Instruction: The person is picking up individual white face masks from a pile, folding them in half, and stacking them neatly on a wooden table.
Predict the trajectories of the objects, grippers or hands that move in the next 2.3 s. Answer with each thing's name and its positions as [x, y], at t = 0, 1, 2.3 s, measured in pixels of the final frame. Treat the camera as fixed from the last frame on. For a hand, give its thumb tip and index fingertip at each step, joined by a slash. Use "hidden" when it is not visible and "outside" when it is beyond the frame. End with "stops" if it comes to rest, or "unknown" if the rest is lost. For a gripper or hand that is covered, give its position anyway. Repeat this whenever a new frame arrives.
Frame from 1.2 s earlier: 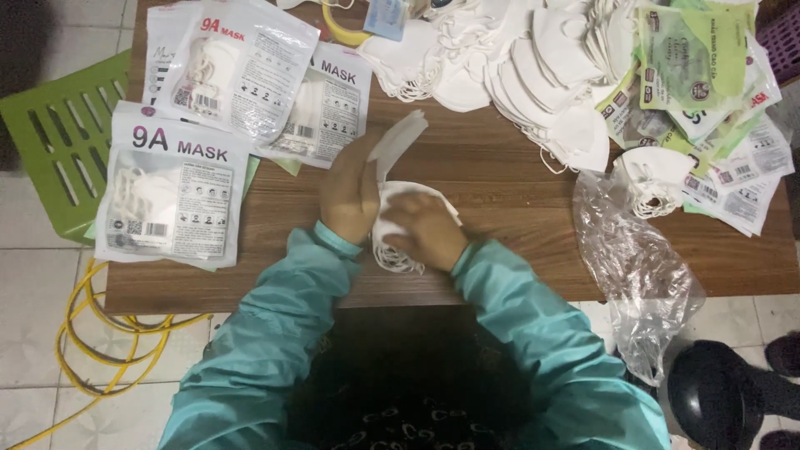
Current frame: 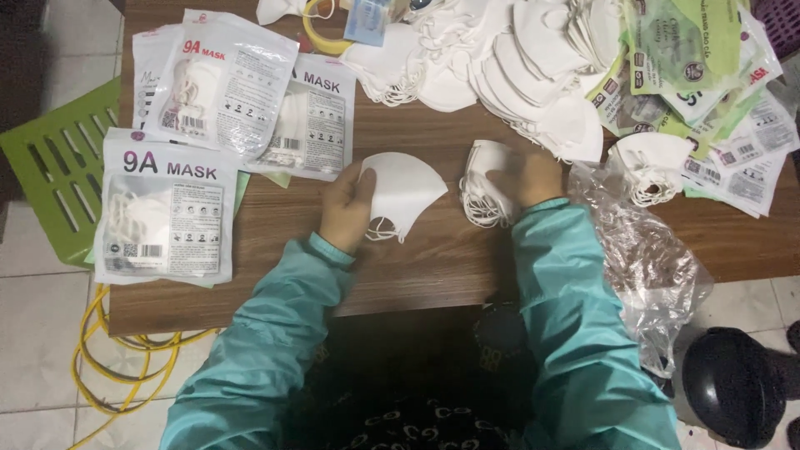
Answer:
folded white face masks: [402, 191] [402, 193] [418, 211]
left hand: [368, 168]/[377, 161] [368, 167]/[378, 162] [387, 180]/[399, 178]
right hand: [486, 177]/[502, 142] [498, 165]/[503, 151] [480, 164]/[488, 146]

